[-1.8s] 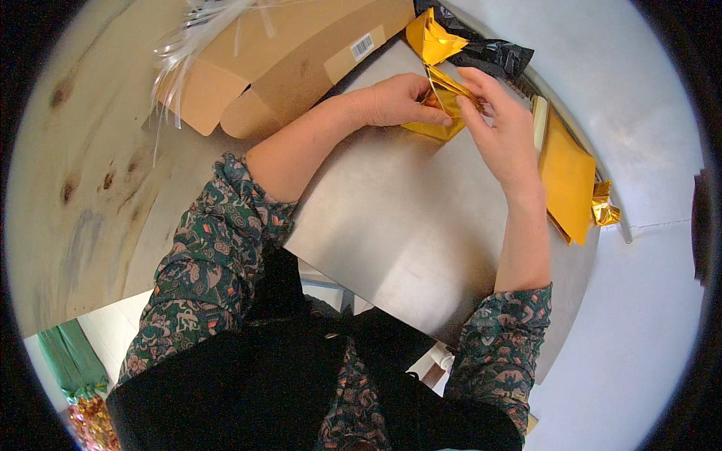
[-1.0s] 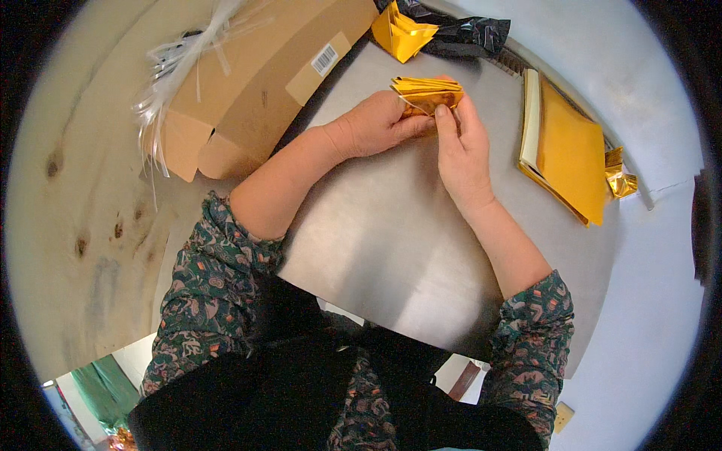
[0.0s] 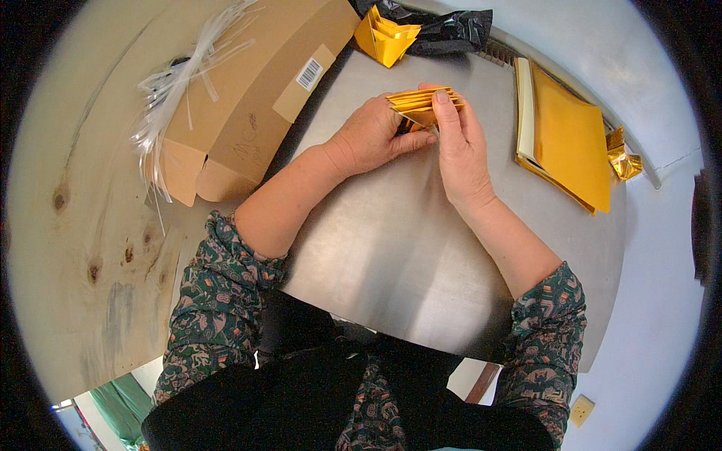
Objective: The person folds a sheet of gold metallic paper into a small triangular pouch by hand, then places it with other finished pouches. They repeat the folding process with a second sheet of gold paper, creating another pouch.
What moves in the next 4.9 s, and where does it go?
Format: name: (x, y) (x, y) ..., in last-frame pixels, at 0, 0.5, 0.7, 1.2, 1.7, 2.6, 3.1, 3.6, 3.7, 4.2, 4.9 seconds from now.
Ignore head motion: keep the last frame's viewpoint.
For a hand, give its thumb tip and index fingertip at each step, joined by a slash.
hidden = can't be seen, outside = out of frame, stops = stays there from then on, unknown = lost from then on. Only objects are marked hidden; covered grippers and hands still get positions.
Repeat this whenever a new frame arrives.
bunch of folded gold paper pouches: (422, 107) (422, 105) (422, 105) (407, 98) (408, 103) (392, 100) (406, 87) (395, 69) (395, 69) (399, 73) (423, 158)
left hand: (428, 132)/(427, 118) (429, 126)/(425, 115) (428, 125)/(424, 115) (421, 113)/(436, 110) (426, 124)/(444, 113) (378, 78)/(398, 120) (385, 68)/(436, 96) (388, 67)/(425, 68) (387, 68)/(426, 68) (391, 68)/(431, 75) (421, 181)/(412, 170)
right hand: (441, 91)/(426, 88) (438, 91)/(430, 80) (434, 91)/(426, 82) (427, 95)/(431, 75) (426, 105)/(439, 77) (417, 154)/(433, 67) (404, 172)/(437, 87) (412, 114)/(440, 102) (414, 114)/(442, 105) (426, 106)/(447, 117) (458, 174)/(452, 139)

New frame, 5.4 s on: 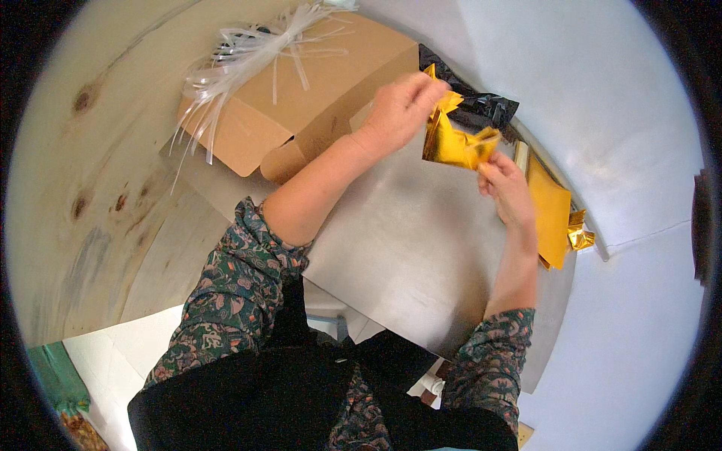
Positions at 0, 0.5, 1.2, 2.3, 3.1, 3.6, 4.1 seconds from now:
bunch of folded gold paper pouches: (457, 144) (437, 104) (434, 99) (432, 101) (436, 102) stops
left hand: (446, 102)/(437, 102) (419, 123)/(421, 105) (420, 125)/(421, 101) (407, 120)/(406, 106) (426, 112)/(426, 91) (426, 118)/(430, 95) (400, 265)/(418, 241)
right hand: (479, 163)/(476, 159) (431, 124)/(435, 126) (437, 112)/(449, 110) (523, 237)/(526, 229) (518, 239)/(519, 233) (525, 240)/(538, 231) (509, 223)/(523, 213)

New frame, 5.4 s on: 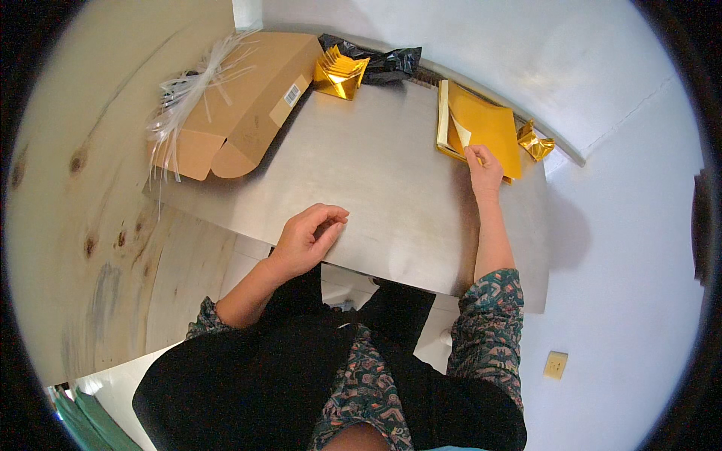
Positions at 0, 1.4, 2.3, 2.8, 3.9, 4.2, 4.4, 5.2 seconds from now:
gold metallic paper sheet: (485, 127) (422, 228) (414, 226) (404, 231) (399, 199) (392, 193) (390, 190) (377, 193)
left hand: (341, 225)/(345, 213) (381, 280)/(400, 239) (368, 285)/(393, 251) (335, 263)/(355, 243) (358, 176)/(352, 179) (354, 170)/(350, 157) (353, 167)/(346, 155) (338, 175)/(336, 157)
right hand: (468, 150)/(470, 150) (486, 231)/(479, 235) (425, 303)/(434, 269) (436, 299)/(438, 270) (475, 218)/(475, 218) stops

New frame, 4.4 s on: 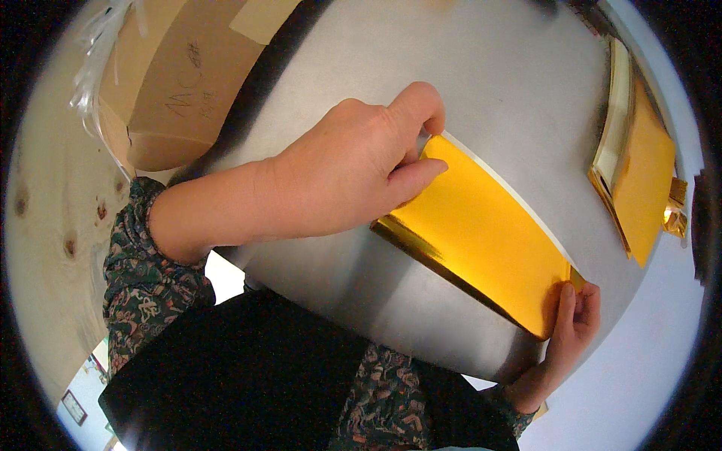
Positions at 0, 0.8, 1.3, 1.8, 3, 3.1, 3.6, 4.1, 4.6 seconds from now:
gold metallic paper sheet: (487, 235) (466, 232) (472, 222) (478, 216) (486, 197) (486, 197) (487, 192) (491, 201) (518, 226)
left hand: (431, 166)/(422, 133) (395, 174)/(398, 134) (401, 160)/(400, 123) (413, 152)/(410, 116) (428, 129)/(424, 101) (428, 128)/(424, 100) (432, 130)/(439, 110) (394, 131)/(412, 106) (407, 145)/(423, 115)
right hand: (568, 285)/(570, 291) (566, 293)/(570, 295) (570, 283)/(570, 283) (573, 279)/(576, 277) (579, 263)/(581, 264) (579, 262)/(581, 263) (574, 254)/(580, 259) (558, 253)/(567, 254) (562, 265)/(584, 248)

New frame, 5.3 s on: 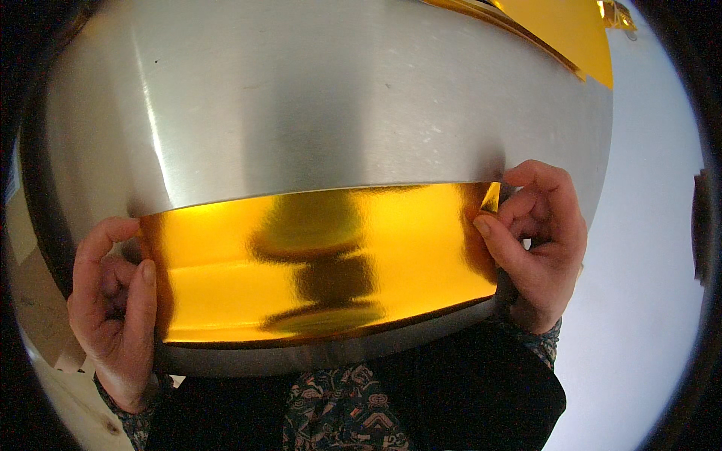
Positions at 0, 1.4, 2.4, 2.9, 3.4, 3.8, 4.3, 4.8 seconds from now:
gold metallic paper sheet: (329, 263) (326, 342) (331, 284) (294, 309) (347, 315) (308, 280) (310, 251) (314, 238)
left hand: (139, 264)/(121, 215) (218, 356)/(272, 356) (296, 332)/(257, 286) (299, 332)/(267, 275) (288, 310)/(267, 261) (295, 298)/(253, 236) (292, 288)/(242, 222) (302, 284)/(240, 196)
right hand: (479, 216)/(507, 174) (450, 301)/(473, 289) (450, 250)/(472, 231) (247, 437)/(242, 391) (211, 359)/(240, 254) (288, 317)/(324, 236) (338, 272)/(402, 191) (339, 276)/(443, 183)

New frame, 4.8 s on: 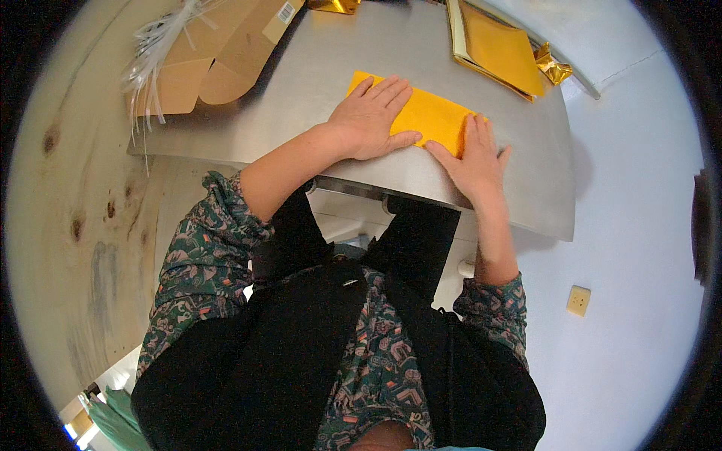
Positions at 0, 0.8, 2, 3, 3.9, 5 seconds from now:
gold metallic paper sheet: (423, 116) (420, 109) (405, 103) (413, 108) (411, 158) (427, 138)
left hand: (412, 133)/(405, 87) (415, 136)/(405, 82) (360, 161)/(353, 121) (377, 126)/(385, 94) (358, 181)/(379, 152) (372, 160)/(384, 124)
right hand: (427, 146)/(473, 117) (450, 132)/(454, 97) unknown

